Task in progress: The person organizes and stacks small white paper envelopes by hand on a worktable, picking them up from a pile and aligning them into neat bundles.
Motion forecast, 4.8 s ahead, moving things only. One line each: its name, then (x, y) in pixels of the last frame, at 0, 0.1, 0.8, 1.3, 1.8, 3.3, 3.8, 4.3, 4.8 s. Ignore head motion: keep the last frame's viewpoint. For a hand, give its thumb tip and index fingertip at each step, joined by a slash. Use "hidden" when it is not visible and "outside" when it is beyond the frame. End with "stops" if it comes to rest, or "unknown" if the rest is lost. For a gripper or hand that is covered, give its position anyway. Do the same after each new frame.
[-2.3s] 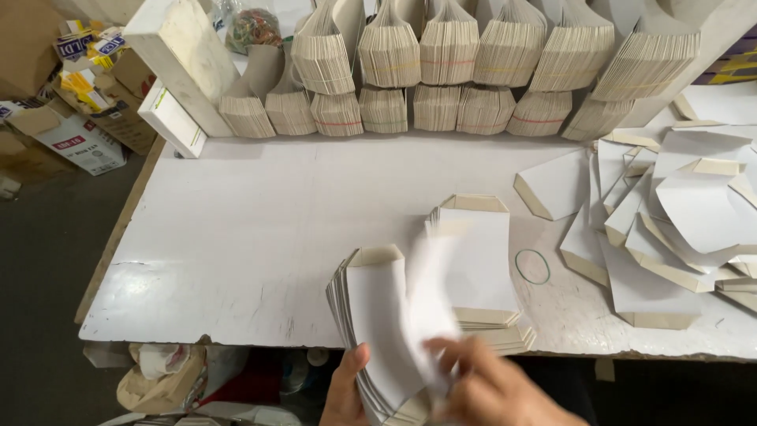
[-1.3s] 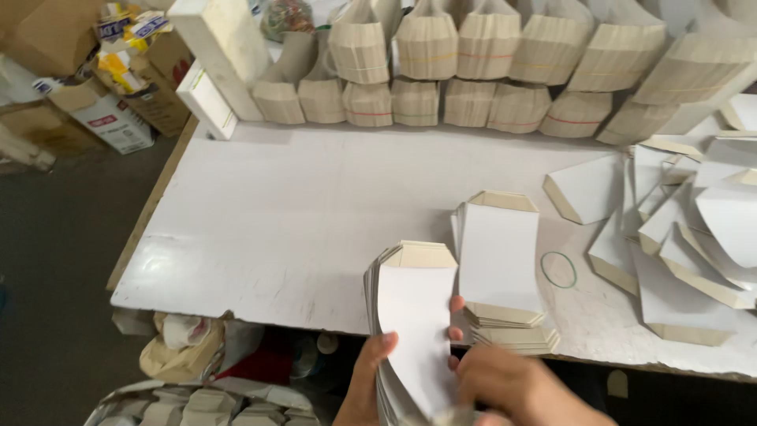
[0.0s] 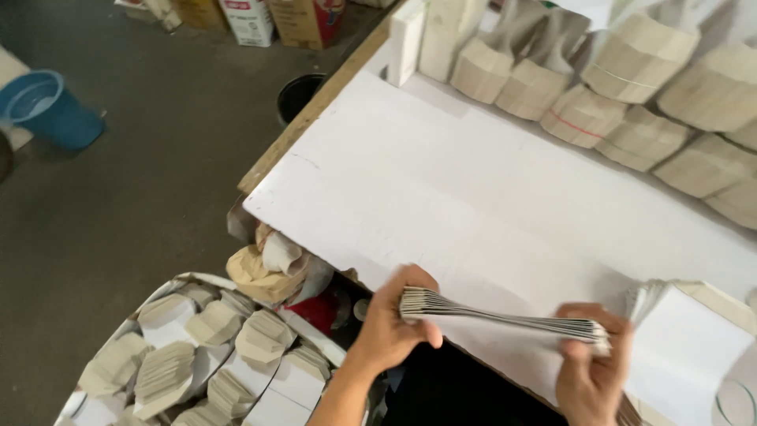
stack of white envelopes: (503, 319) (487, 309) (491, 375) outside (477, 291) (569, 303) stops
stack of white envelopes: hidden hidden hidden hidden hidden (523, 360) (553, 368) outside outside
left hand: (442, 335)/(433, 304) (450, 332)/(429, 281) (385, 301)/(412, 325) outside/(434, 386) (433, 288)/(424, 278) (525, 377)/(536, 309) (544, 343)/(569, 322) outside/(607, 391) outside
right hand: (567, 331)/(564, 315) (543, 328)/(558, 310) (526, 392)/(519, 374) outside/(558, 412) outside/(656, 395) outside/(621, 404) outside outside/(704, 388) outside/(655, 400)

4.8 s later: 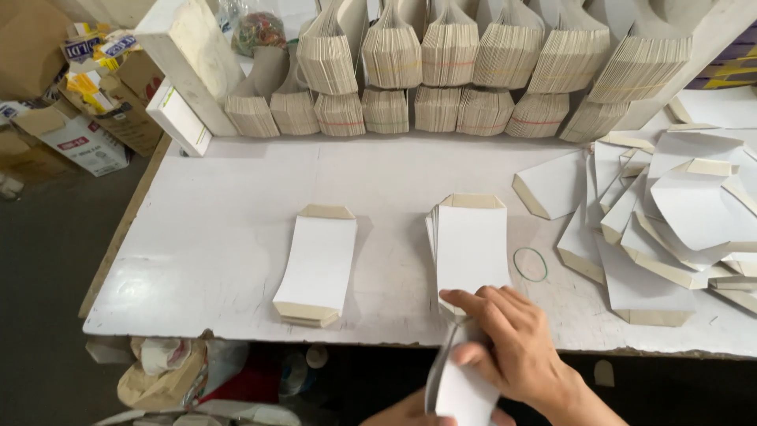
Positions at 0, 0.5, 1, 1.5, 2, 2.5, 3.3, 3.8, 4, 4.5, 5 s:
stack of white envelopes: (461, 376) (437, 360) (379, 338) (413, 331) (418, 353) (375, 339) (450, 360) (377, 340) (378, 337) (444, 358) (429, 344)
left hand: (448, 398)/(479, 355) (433, 398)/(447, 329) (368, 334)/(378, 288) (394, 338)/(414, 289) (441, 402)/(441, 321) (372, 350)/(374, 289) (431, 400)/(443, 323) (374, 357)/(379, 286) (366, 344)/(370, 286) (414, 357)/(424, 293) (418, 384)/(443, 303)
right hand: (457, 344)/(457, 299) (467, 326)/(480, 296) (469, 341)/(471, 308) (431, 387)/(444, 373) (454, 353)/(464, 331) (464, 333)/(473, 298) (476, 314)/(486, 297) (452, 365)/(456, 336) (470, 336)/(472, 314) (442, 375)/(457, 333) (453, 366)/(466, 338)

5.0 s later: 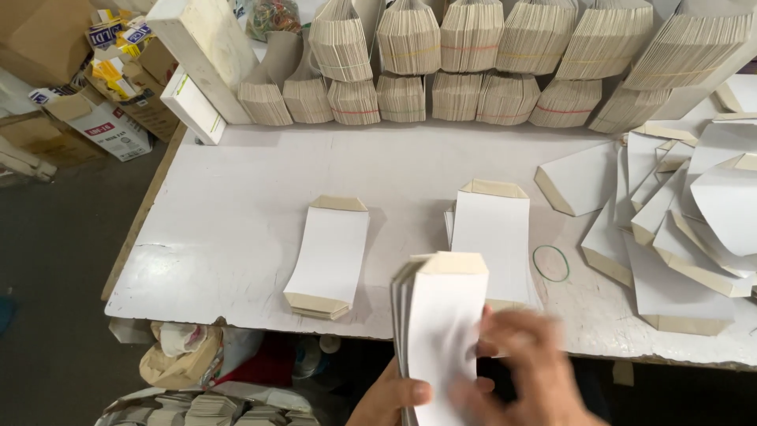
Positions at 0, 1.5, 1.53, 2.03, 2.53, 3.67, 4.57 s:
stack of white envelopes: (441, 343) (474, 360) (473, 357) (408, 332) (392, 334) (476, 368) (432, 344)
left hand: (427, 388)/(458, 299) (456, 408)/(483, 341) (454, 404)/(482, 341) (396, 356)/(428, 279) (352, 363)/(408, 279) (458, 406)/(481, 368) (412, 377)/(444, 303)
right hand: (466, 364)/(482, 337) (488, 311)/(512, 276) (490, 308)/(507, 278) (437, 422)/(446, 407) (486, 325)/(497, 310) (470, 342)/(489, 282) (443, 409)/(442, 387)

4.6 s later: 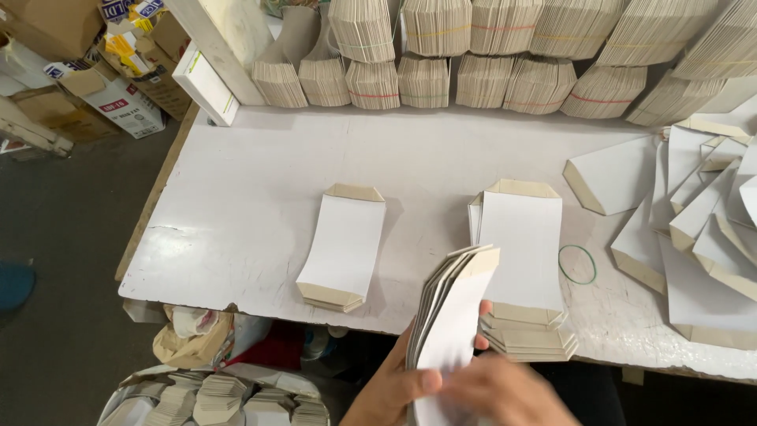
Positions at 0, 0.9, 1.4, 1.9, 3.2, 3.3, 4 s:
stack of white envelopes: (450, 337) (422, 321) (454, 322) (470, 321) (490, 327) (488, 327) (483, 333)
left hand: (432, 376)/(464, 296) (380, 317)/(435, 271) (417, 319)/(428, 310) (413, 312)/(437, 305) (434, 313)/(457, 310) (433, 313)/(459, 311) (441, 319)/(453, 319)
right hand: (457, 402)/(457, 380) (477, 387)/(475, 344) (490, 354)/(507, 295) (513, 327)/(526, 296) (526, 311)/(528, 303) (525, 311)/(528, 304) (511, 324)/(518, 305)

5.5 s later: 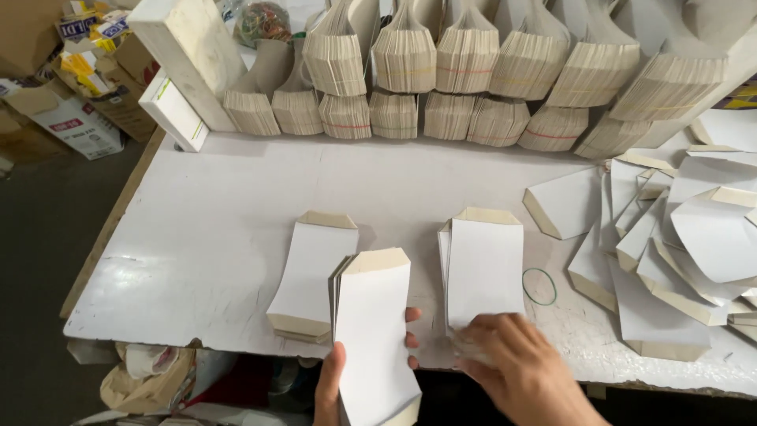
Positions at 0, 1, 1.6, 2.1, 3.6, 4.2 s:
stack of white envelopes: (310, 275) (310, 275) (310, 275) (310, 275) (319, 319) (308, 322)
stack of white envelopes: (374, 340) (440, 364) (463, 374) (440, 363) (337, 312) (337, 312)
right hand: (460, 368)/(464, 340) (442, 365)/(468, 316) (459, 346)/(481, 317) (464, 355)/(472, 311) (324, 262)/(335, 230) (332, 233)/(338, 289)

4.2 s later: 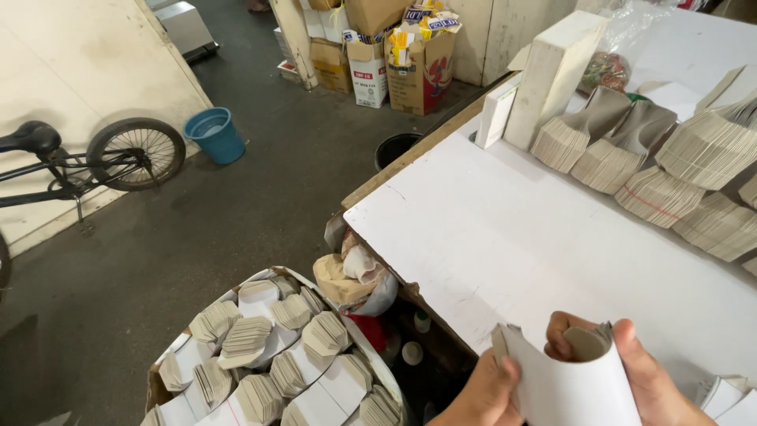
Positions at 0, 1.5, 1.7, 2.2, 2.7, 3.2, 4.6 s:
stack of white envelopes: (570, 381) (551, 276) (542, 300) (570, 352) outside (624, 425) (591, 379)
stack of white envelopes: (570, 385) (533, 299) (530, 313) (551, 351) outside (578, 405) (547, 381)
left hand: (506, 351)/(537, 346) (529, 354)/(474, 257) (508, 312)/(479, 288) (536, 366)/(512, 352) outside (552, 404)/(545, 386) (525, 420)/(474, 305)
right hand: (626, 317)/(574, 362) (567, 342)/(586, 289) (557, 334)/(567, 305) (563, 363)/(584, 341) outside outside/(626, 403) outside/(625, 393)

